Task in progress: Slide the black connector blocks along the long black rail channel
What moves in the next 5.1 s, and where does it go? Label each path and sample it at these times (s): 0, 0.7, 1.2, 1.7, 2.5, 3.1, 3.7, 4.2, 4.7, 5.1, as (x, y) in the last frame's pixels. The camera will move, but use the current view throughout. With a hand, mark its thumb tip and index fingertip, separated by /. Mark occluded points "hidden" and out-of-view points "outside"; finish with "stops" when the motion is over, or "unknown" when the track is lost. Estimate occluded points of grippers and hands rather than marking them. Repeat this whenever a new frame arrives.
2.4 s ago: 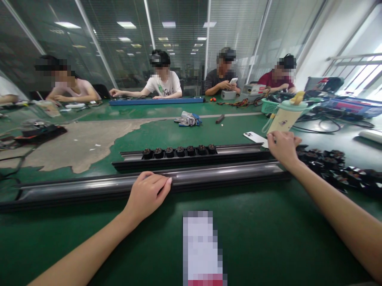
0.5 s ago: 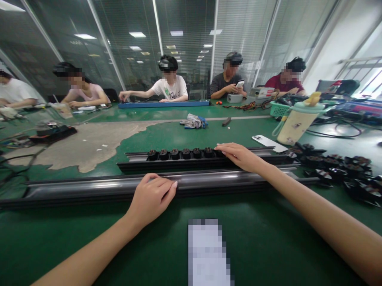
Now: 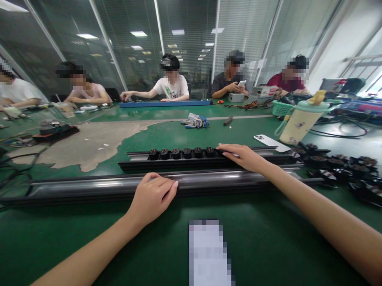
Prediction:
black round connector block: (220, 152) (222, 151) (221, 151) (222, 152) (224, 151) (225, 150) (227, 150) (228, 150) stops
right hand: (225, 154)/(216, 149) (226, 154)/(215, 149) (225, 154)/(216, 149) (225, 154)/(216, 150) (225, 154)/(219, 149) (225, 155)/(221, 149) (225, 154)/(222, 150) stops

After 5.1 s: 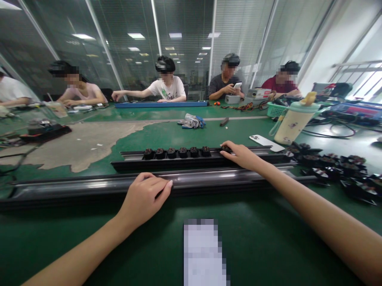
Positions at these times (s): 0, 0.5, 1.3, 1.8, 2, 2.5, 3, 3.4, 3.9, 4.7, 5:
black round connector block: (226, 149) (228, 149) (230, 149) (231, 149) (231, 149) (231, 149) (233, 148) (235, 148) (237, 148) stops
right hand: (221, 153)/(221, 149) (223, 153)/(224, 148) (225, 152)/(228, 149) (226, 151)/(229, 149) (226, 151)/(229, 149) (226, 153)/(229, 150) (228, 153)/(232, 149) (230, 152)/(234, 148) (231, 152)/(234, 147) (233, 153)/(236, 147) (233, 153)/(238, 147)

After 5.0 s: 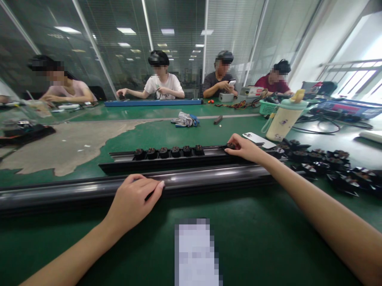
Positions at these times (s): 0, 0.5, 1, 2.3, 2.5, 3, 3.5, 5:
black round connector block: (232, 146) (233, 146) (234, 146) (237, 145) (238, 145) stops
right hand: (226, 151)/(231, 146) (227, 150)/(231, 145) (228, 150)/(232, 145) (230, 148)/(235, 145) (231, 149)/(236, 145) (232, 149)/(238, 146) stops

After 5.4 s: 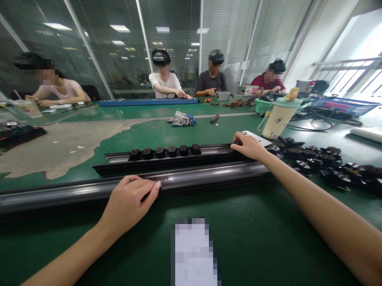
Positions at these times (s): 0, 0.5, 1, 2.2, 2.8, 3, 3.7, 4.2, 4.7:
right hand: (232, 146)/(235, 143) (232, 144)/(237, 143) (233, 144)/(238, 142) (236, 149)/(239, 143) (236, 148)/(241, 142) stops

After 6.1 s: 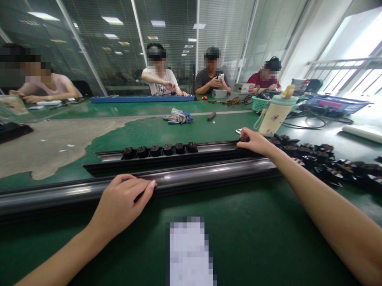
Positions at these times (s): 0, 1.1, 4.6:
black round connector block: (244, 140) (244, 139) (253, 142)
left hand: (155, 188)/(154, 188) (156, 188)/(154, 188) (157, 188)/(153, 198)
right hand: (237, 145)/(242, 139) (238, 143)/(243, 139) (242, 146)/(250, 144)

